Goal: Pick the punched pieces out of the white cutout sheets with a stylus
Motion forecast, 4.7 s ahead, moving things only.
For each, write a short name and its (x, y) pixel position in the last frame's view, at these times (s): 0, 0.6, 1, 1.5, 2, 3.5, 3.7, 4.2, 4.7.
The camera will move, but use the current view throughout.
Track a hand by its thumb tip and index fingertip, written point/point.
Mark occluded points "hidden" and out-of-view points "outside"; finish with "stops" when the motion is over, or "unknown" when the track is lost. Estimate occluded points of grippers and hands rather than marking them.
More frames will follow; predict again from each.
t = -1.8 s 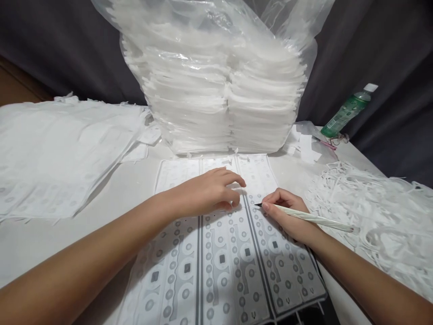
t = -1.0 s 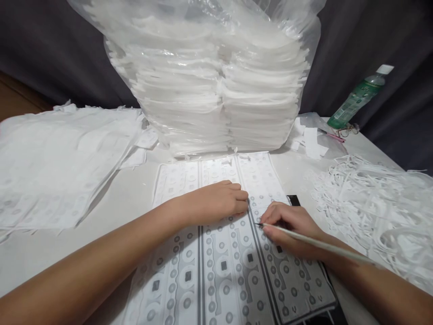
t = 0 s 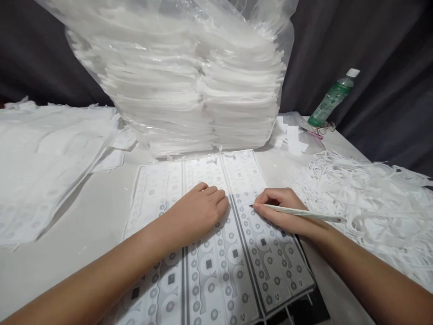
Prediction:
white stylus: (298, 212) (294, 212) (295, 210) (293, 214) (295, 229) (332, 225) (366, 246) (348, 264) (334, 284)
left hand: (216, 207)/(217, 214) (238, 253)/(249, 215) (235, 254)/(250, 216) (236, 252)/(249, 216) (237, 252)/(248, 217) (237, 248)/(248, 217) (246, 275)/(259, 241) outside/(277, 276) outside/(277, 277)
right hand: (256, 206)/(258, 212) (255, 206)/(255, 211) (254, 205)/(254, 209) (254, 207)/(255, 213) (266, 205)/(266, 210) (290, 193)/(288, 198) (300, 219)/(301, 223) (294, 238)/(297, 245) (309, 237)/(301, 243)

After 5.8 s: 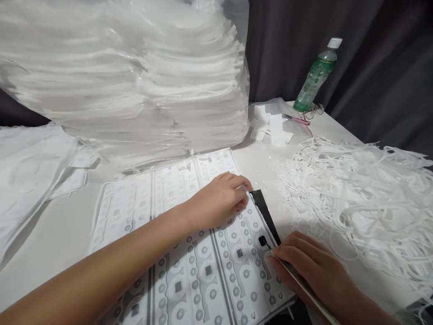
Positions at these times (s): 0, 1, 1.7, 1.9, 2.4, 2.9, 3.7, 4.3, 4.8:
white stylus: (308, 291) (308, 296) outside outside (307, 300) outside outside outside outside
left hand: (240, 201)/(239, 210) outside/(237, 279) outside/(236, 280) outside/(235, 282) outside/(236, 281) outside/(237, 278) (231, 272)/(234, 263) (235, 252)/(239, 256) (164, 277)/(167, 279)
right hand: (278, 260)/(274, 267) (249, 266)/(253, 276) (247, 284)/(246, 297) (264, 265)/(257, 270) (247, 271)/(252, 271) (248, 284)/(249, 288) (272, 263)/(272, 269) (273, 265)/(276, 276) (243, 277)/(252, 291)

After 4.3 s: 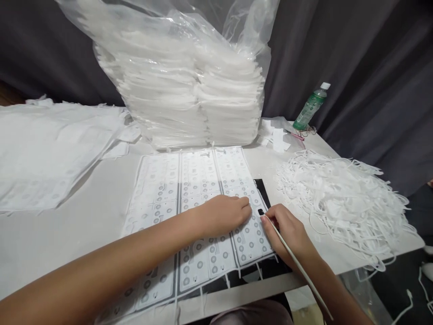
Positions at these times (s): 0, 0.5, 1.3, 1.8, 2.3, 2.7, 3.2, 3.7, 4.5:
white stylus: (296, 262) (286, 249) (264, 246) (248, 297) (250, 251) (239, 252) (237, 294) (216, 261) outside
left hand: (238, 215)/(240, 220) (192, 214)/(191, 218) (187, 280)/(212, 245) (186, 283)/(211, 248) (181, 255)/(196, 237) (181, 253)/(195, 239) (181, 256)/(193, 239) (150, 279)/(188, 212) (151, 279)/(189, 214)
right hand: (266, 218)/(268, 226) (246, 218)/(251, 230) (223, 230)/(228, 241) (226, 241)/(225, 253) (209, 233)/(213, 242) (202, 239)/(205, 249) (218, 237)/(214, 246) (172, 249)/(177, 256) (183, 256)/(182, 269)

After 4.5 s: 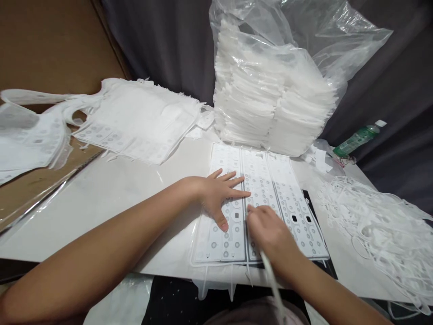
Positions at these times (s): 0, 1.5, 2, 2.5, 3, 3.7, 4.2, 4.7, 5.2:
white stylus: (269, 274) (276, 279) (299, 238) (290, 229) (288, 240) (322, 220) (319, 247) (303, 275) (304, 271)
left hand: (225, 231)/(249, 193) (238, 240)/(254, 196) (237, 239)/(255, 196) (236, 236)/(255, 196) (236, 237)/(255, 196) (235, 242)/(254, 195) (238, 218)/(235, 224) (230, 220)/(237, 222) (240, 207)/(242, 210)
right hand: (259, 220)/(252, 231) (252, 230)/(243, 238) (254, 222)/(256, 229) (249, 222)/(249, 227) (249, 229)/(248, 233) (303, 189)/(297, 187) (280, 212)/(277, 211) (255, 268)/(248, 251) (255, 263)/(249, 246)

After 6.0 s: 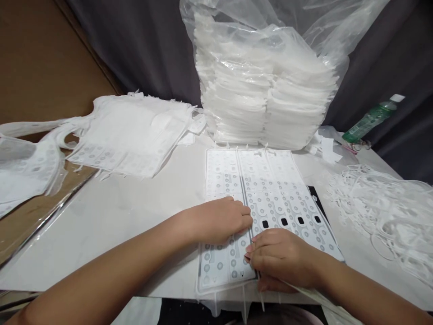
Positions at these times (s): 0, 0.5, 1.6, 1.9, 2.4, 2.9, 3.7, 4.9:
white stylus: (318, 299) (319, 302) (267, 247) (267, 251) (247, 313) (322, 226) (259, 190) (252, 206)
left hand: (231, 229)/(237, 234) (250, 238)/(254, 245) (214, 235)/(232, 196) (215, 238)/(234, 194) (213, 248)/(234, 193) (216, 246)/(213, 241) (217, 196)/(219, 200) (222, 198)/(224, 203)
right hand: (254, 287)/(255, 280) (257, 298)/(256, 278) (225, 233)/(234, 243) (224, 235)/(234, 246) (223, 246)/(224, 266) (279, 210)/(286, 213) (230, 191)/(236, 196) (230, 196)/(234, 202)

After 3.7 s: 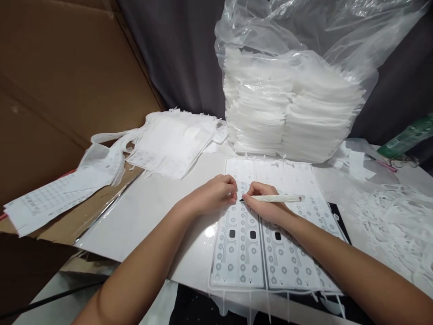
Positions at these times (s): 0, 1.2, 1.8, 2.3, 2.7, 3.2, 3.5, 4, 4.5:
white stylus: (274, 199) (266, 213) (267, 212) (266, 209) (263, 224) (265, 223) (293, 203) (290, 203) (288, 205)
white cutout sheet: (275, 221) (275, 221) (275, 221) (275, 221) (286, 217) (287, 227) stops
white punched strip: (231, 226) (231, 226) (231, 226) (235, 226) (94, 227) (96, 305) (203, 236) (206, 230) (206, 230)
right hand: (246, 196)/(251, 201) (246, 200)/(249, 207) (247, 201)/(250, 207) (247, 200)/(250, 206) (245, 204)/(245, 210) (245, 206)/(250, 212) (268, 198)/(269, 203) (266, 198)/(266, 204) (267, 199)/(268, 207)

